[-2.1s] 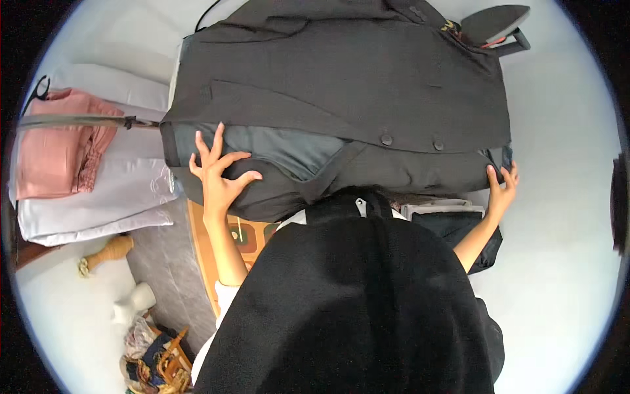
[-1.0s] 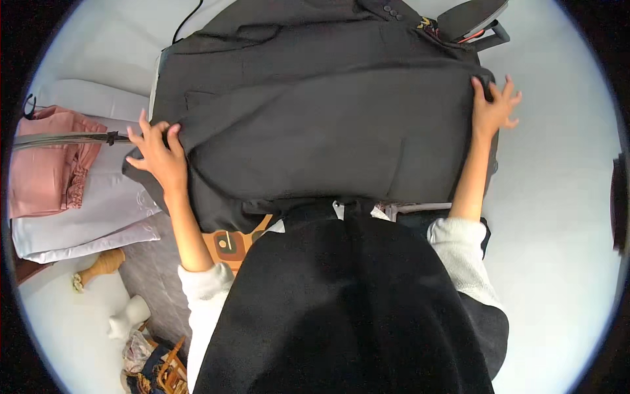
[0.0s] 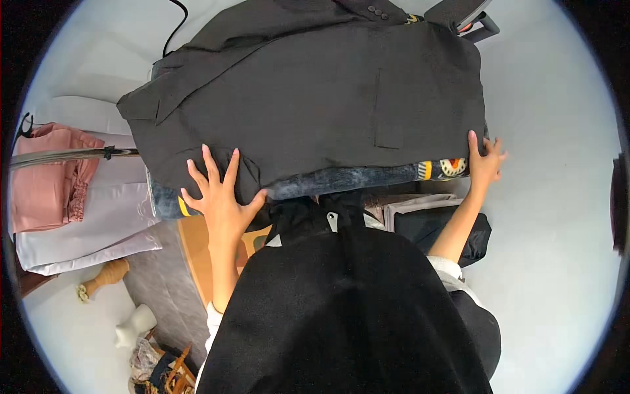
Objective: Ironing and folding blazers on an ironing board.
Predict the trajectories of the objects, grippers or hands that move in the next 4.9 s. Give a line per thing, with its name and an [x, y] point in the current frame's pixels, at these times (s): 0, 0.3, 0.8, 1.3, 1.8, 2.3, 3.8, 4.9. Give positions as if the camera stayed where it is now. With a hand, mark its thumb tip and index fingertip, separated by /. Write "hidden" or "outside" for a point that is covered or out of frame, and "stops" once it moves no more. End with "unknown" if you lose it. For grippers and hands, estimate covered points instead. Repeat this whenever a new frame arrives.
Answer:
dark gray blazer: [310, 98] [310, 109] [304, 112] [290, 127] [295, 126] [291, 131] [314, 109] [314, 109]
gray and red corded iron: [465, 18] [465, 18] [465, 18] [465, 18] [457, 13] [358, 135] [228, 135] [354, 169]
left hand: [258, 194]/[237, 153] [234, 211]/[233, 170] [188, 176]/[170, 179] [153, 180]/[157, 189] [171, 190]/[157, 203] [170, 174]/[155, 185] [173, 165]/[157, 172] [286, 207]/[282, 159]
right hand: [468, 133]/[482, 139] [475, 152]/[486, 150] [480, 122]/[497, 115] [466, 29]/[473, 28] [483, 19]/[491, 10] [513, 88]/[488, 44] [198, 125]/[196, 114] [363, 143]/[349, 140]

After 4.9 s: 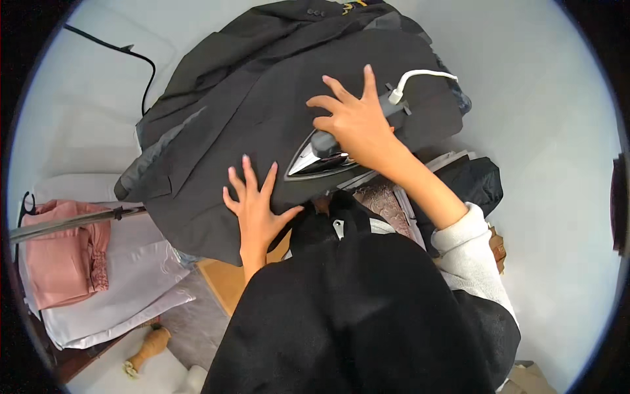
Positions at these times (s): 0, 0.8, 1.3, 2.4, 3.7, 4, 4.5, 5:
dark gray blazer: [281, 118] [281, 118] [281, 118] [281, 118] [281, 118] [281, 118] [283, 117] [294, 126]
gray and red corded iron: [340, 146] [323, 122] [404, 85] [460, 50] outside outside stops
left hand: [295, 211]/[275, 166] [287, 207]/[274, 171] [286, 202]/[275, 173] [287, 201]/[271, 178] [282, 202]/[271, 181] [281, 212]/[274, 184] [278, 208]/[270, 180] [262, 228]/[263, 207]
right hand: [339, 124]/[327, 125] [300, 100]/[298, 98] [415, 66]/[403, 53] [474, 46]/[462, 19] outside [372, 34]/[395, 6] [390, 143]/[371, 116] [453, 155]/[426, 133]

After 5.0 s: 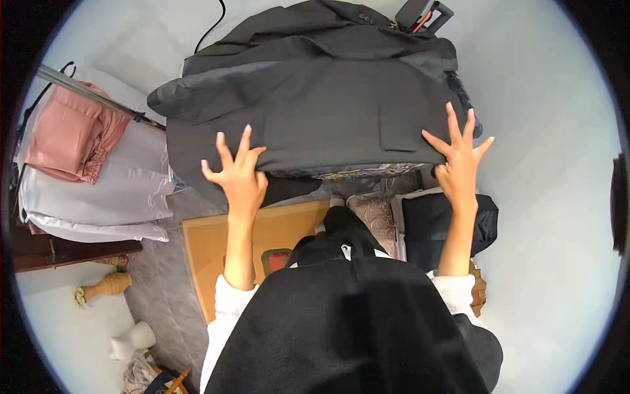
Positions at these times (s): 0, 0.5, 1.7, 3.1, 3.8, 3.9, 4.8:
dark gray blazer: [315, 103] [318, 171] [308, 65] [301, 30] [301, 32] [307, 32] [310, 35]
left hand: [252, 171]/[261, 152] [242, 269]/[238, 265] [206, 146]/[192, 95] [221, 87]/[205, 102] [238, 44]/[195, 47] [250, 61]/[206, 62] [221, 36]/[218, 43]
right hand: [448, 164]/[426, 136] [487, 251]/[465, 235] [391, 118]/[387, 84] [297, 52]/[305, 54] [290, 54]/[298, 31] [293, 54]/[296, 36] [317, 59]/[315, 29]

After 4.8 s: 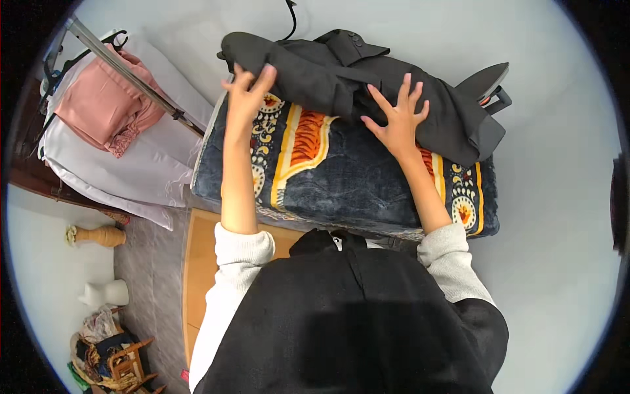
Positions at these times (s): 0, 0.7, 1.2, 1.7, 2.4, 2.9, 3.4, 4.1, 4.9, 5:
dark gray blazer: [364, 89] [355, 87] [342, 102] [347, 134] [359, 161] [359, 161] [356, 157] [363, 141] [358, 115] [358, 117]
left hand: [275, 68]/[271, 71] [319, 114]/[277, 76] [186, 114]/[177, 96] [183, 180]/[181, 157] [300, 205]/[304, 166] [351, 222]/[380, 197] [362, 138]/[362, 121] [269, 67]/[254, 62] [243, 22]/[224, 28] [245, 20]/[224, 27]
right hand: [363, 117]/[370, 87] [331, 71]/[343, 72] [397, 152]/[405, 115] [463, 203]/[456, 186] [467, 184]/[479, 182] [489, 156]/[498, 157] [465, 125]/[472, 116] [507, 80]/[512, 79] [515, 70]/[526, 71] [513, 67]/[524, 69]

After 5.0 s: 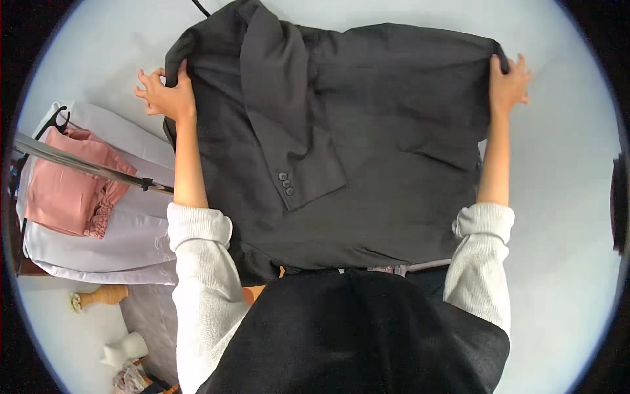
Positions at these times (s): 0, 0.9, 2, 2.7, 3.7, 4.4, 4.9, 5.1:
dark gray blazer: [340, 148] [338, 173] [324, 173] [335, 181] [334, 191] [335, 186] [337, 176] [337, 183]
left hand: [189, 60]/[168, 72] [200, 187]/[181, 181] [171, 183]/[161, 190] [190, 211]/[162, 216] [321, 259]/[333, 251] [335, 259]/[358, 251] [339, 266]/[343, 254] [315, 254]/[315, 244]
right hand: [492, 56]/[502, 54] [452, 159]/[464, 153] [464, 149]/[473, 149] [484, 200]/[491, 203] [467, 235]/[473, 239] [476, 227]/[480, 230] [487, 161]/[497, 147] [479, 104]/[495, 100]

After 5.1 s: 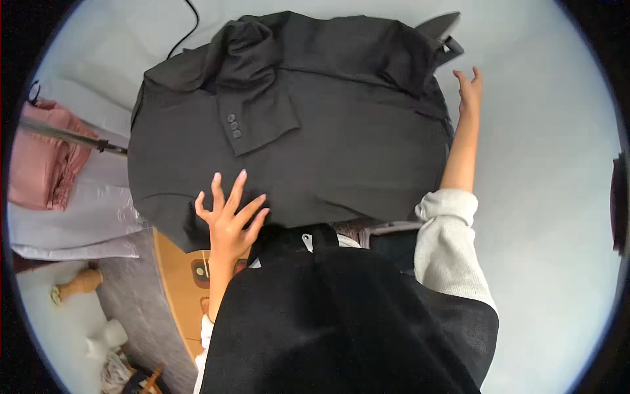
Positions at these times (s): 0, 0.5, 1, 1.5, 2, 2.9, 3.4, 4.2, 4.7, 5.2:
gray and red corded iron: [442, 36] [468, 62] [420, 186] [315, 204] [361, 192] [441, 187] [316, 154] [511, 169] [494, 62] [459, 56]
left hand: [263, 211]/[261, 199] [234, 209]/[223, 199] [223, 180]/[208, 163] unknown
right hand: [452, 69]/[471, 68] [484, 65]/[493, 60] [478, 154]/[468, 133] [358, 172]/[350, 169] [430, 157]/[420, 135] [471, 162]/[460, 142] [342, 118]/[339, 109] [503, 169]/[509, 141] [470, 75]/[477, 72] [452, 64]/[451, 67]

